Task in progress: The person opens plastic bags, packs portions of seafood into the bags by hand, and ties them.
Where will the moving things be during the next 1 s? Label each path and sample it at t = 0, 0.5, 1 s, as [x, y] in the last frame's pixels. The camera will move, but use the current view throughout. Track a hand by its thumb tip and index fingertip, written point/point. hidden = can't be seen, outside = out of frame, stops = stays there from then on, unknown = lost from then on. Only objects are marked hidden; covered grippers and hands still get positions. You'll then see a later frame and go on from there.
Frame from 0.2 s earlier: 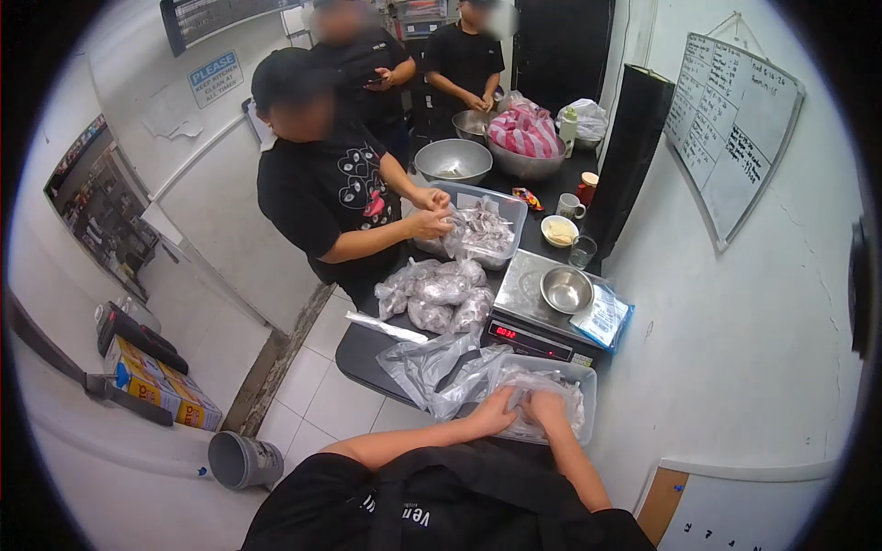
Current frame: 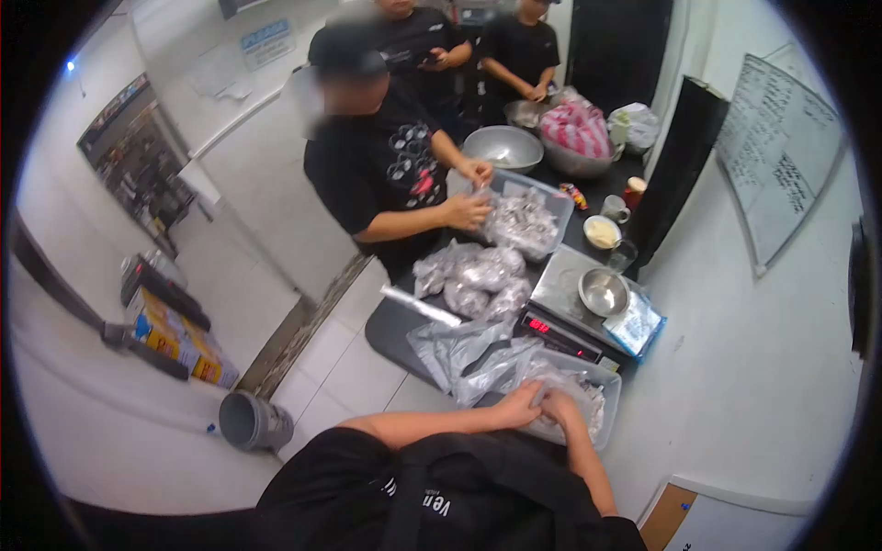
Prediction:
right hand: [539, 402]/[543, 398] [552, 403]/[557, 385] [558, 398]/[560, 389]

